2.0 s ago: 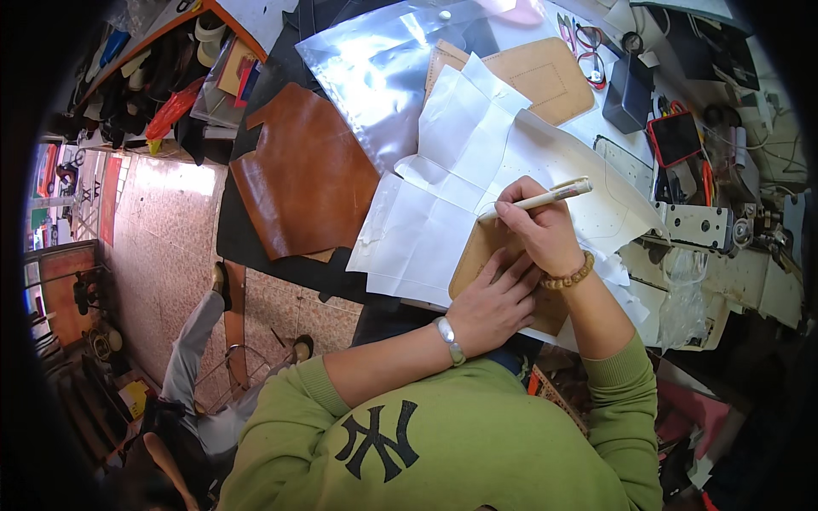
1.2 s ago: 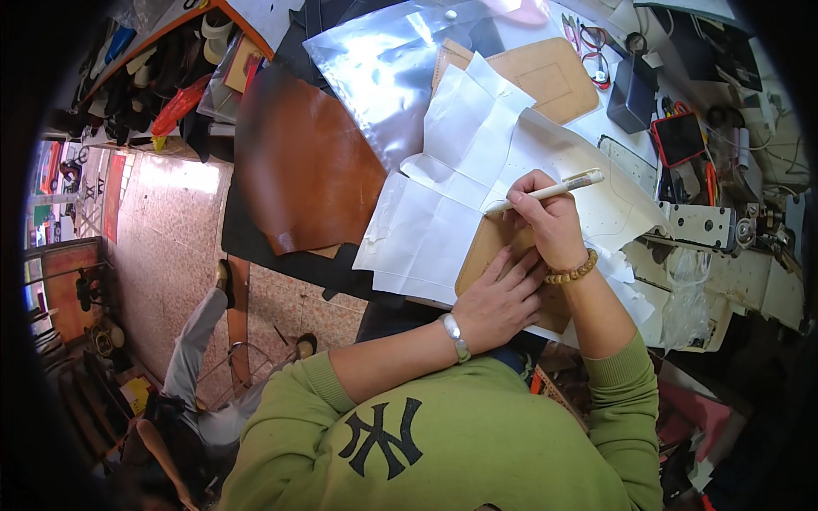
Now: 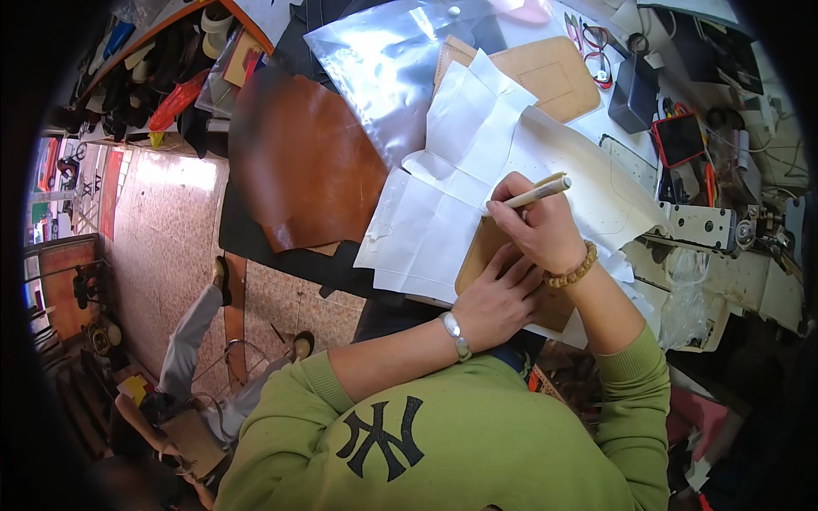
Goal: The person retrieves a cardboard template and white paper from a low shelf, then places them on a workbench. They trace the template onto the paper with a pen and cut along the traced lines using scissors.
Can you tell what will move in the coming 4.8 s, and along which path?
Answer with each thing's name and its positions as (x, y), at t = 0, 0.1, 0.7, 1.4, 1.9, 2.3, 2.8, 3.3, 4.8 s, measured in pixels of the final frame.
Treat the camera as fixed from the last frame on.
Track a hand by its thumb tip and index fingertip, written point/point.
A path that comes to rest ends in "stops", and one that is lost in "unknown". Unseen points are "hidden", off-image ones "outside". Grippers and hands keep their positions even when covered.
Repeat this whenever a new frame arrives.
white pen: (529, 197) (527, 197) (537, 196) (536, 200) (578, 224) (611, 247) (628, 265) (629, 273) (551, 342)
left hand: (534, 316)/(545, 284) (534, 315)/(546, 283) (535, 314)/(550, 278) (536, 314)/(547, 283) (535, 312)/(555, 277) (538, 306)/(558, 272) (537, 301)/(564, 270) (532, 302)/(566, 269) (502, 240)/(510, 207)
right hand: (492, 206)/(501, 208) (490, 206)/(500, 207) (501, 200)/(507, 201) (499, 205)/(504, 204) (544, 222)/(548, 221) (579, 240)/(583, 239) (601, 253)/(604, 254) (605, 258)/(607, 260) (538, 334)/(558, 311)

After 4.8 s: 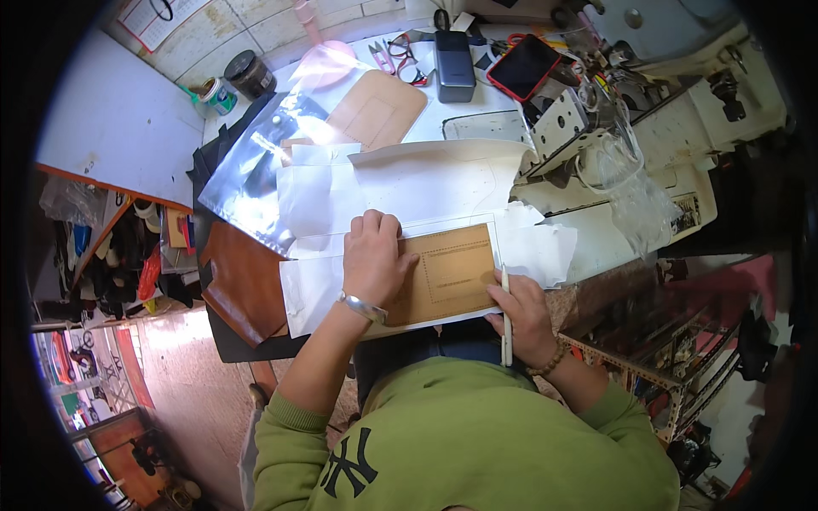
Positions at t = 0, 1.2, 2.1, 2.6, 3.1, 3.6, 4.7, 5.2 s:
white pen: (506, 317) (537, 254) (526, 250) (523, 250) (561, 322) (496, 313) (656, 183) (639, 211)
tan cardboard template with one square end: (437, 275) (426, 270) (420, 268) (416, 268) (416, 274) (430, 291) (639, 129) (621, 120)
left hand: (414, 259)/(401, 231) (479, 306)/(473, 246) unknown
right hand: (493, 316)/(493, 288) (512, 245)/(508, 224) (504, 237)/(499, 227) (501, 237)/(499, 229) (524, 313)/(522, 305) (482, 313)/(484, 284) (649, 168)/(651, 162) (653, 189)/(644, 178)

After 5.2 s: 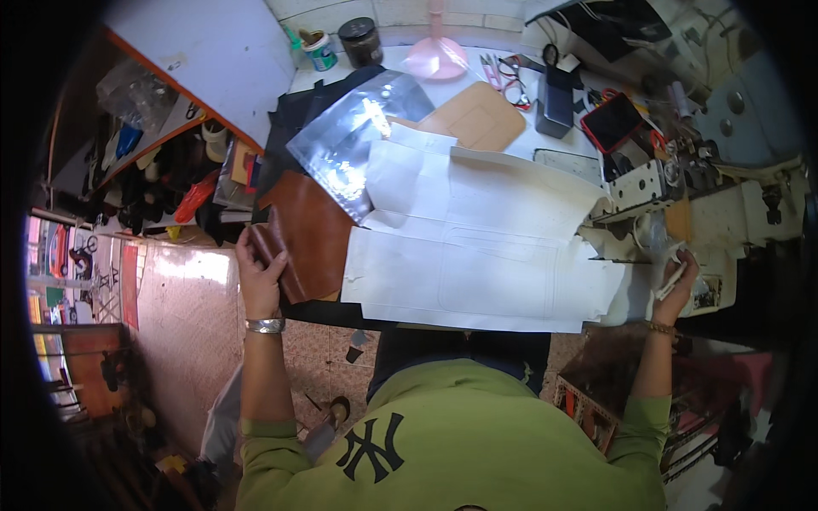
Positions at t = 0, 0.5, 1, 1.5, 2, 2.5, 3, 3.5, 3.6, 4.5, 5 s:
white pen: (672, 278) (631, 253) stops
large white paper sheet: (476, 234) (476, 234) (480, 240) (469, 214) (464, 212) (464, 212) (464, 212) (464, 214) (470, 206) (360, 162) (358, 156)
large scissors with orange and grey handles: hidden hidden (671, 191) (666, 172) (670, 263) (559, 365) (579, 332) (585, 324) (567, 336) (514, 307) (501, 294)
left hand: (280, 252)/(248, 229) (420, 356)/(428, 349) (421, 297)/(438, 294) (416, 281)/(436, 284) (492, 357)/(501, 334) (507, 344)/(527, 332) (512, 331)/(537, 321) (440, 290)/(456, 296) (441, 276)/(461, 284) (377, 269)/(398, 294) (362, 260)/(387, 285)
right hand: (689, 262)/(683, 251) (652, 235)/(657, 217) (674, 209)/(687, 197) (670, 186)/(672, 191) (672, 320)/(666, 311) (622, 376)/(600, 364) (547, 356)/(566, 305) (570, 353)/(569, 310) (552, 359)/(552, 329) (512, 330)/(491, 292) (485, 314)/(486, 288)

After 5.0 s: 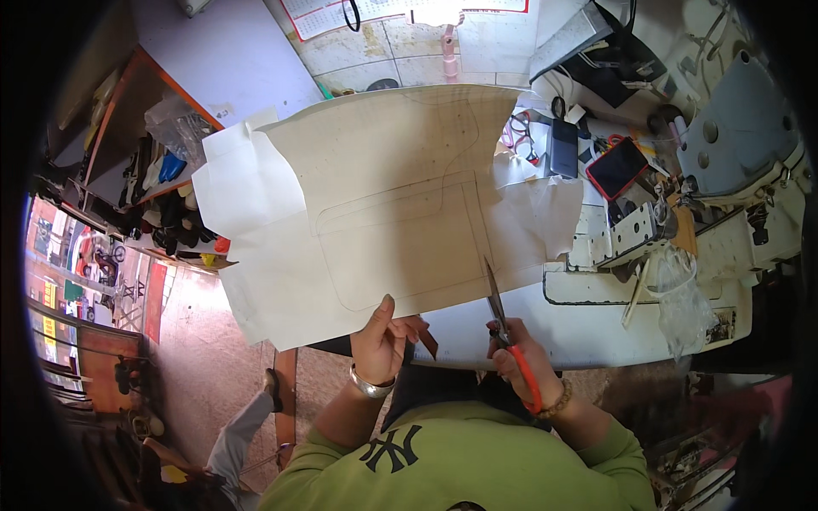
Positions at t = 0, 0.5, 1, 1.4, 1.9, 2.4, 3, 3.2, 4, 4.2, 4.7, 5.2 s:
large white paper sheet: (381, 211) (389, 207) (388, 211) (392, 211) (392, 213) (391, 215) (391, 219) (391, 220) (395, 222) stops
left hand: (382, 300)/(402, 322) (384, 301)/(403, 303) (386, 304)/(404, 302) (386, 302)/(405, 301) (388, 305)/(409, 308) (388, 306)/(405, 307) stops

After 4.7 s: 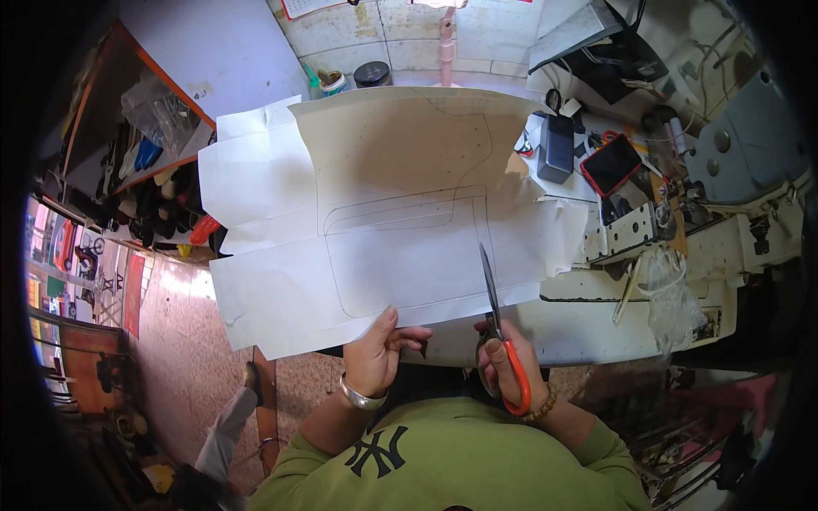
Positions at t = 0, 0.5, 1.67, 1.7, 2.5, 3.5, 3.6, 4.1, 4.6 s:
large white paper sheet: (389, 215) (386, 218) (390, 225) (390, 225) (393, 229) stops
large scissors with orange and grey handles: (496, 328) (494, 327) (493, 312) stops
right hand: (485, 339)/(476, 330) (488, 338)/(474, 335) (490, 318)/(478, 333) stops

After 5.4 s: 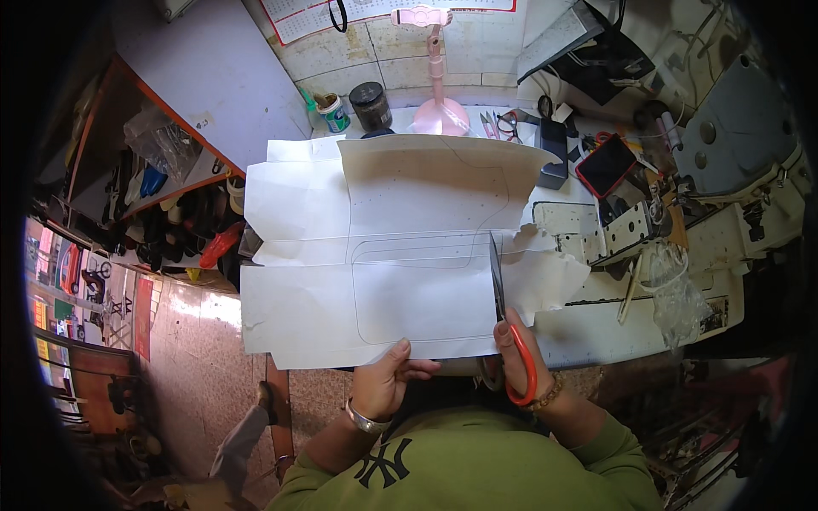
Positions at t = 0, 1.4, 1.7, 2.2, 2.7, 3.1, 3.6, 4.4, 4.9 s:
large white paper sheet: (404, 249) (406, 247) (402, 243) (397, 240) (396, 237) (392, 236) (394, 238) (390, 233) (388, 233)
large scissors with orange and grey handles: (502, 317) (505, 317) (505, 321) (488, 358) (471, 354) (463, 348) (467, 347) (468, 353) (467, 354)
left hand: (400, 340)/(412, 338) (402, 340)/(416, 340) (387, 336)/(398, 332) (341, 294)/(330, 273) (333, 282)/(322, 258) (328, 279)/(317, 252) stops
right hand: (500, 324)/(495, 336) (501, 324)/(500, 333) (507, 326)/(493, 332) (497, 362)/(476, 365) (479, 356)/(454, 356) (469, 353)/(447, 352) (468, 359)/(454, 354) (468, 360)/(455, 361) (468, 363)/(456, 362)

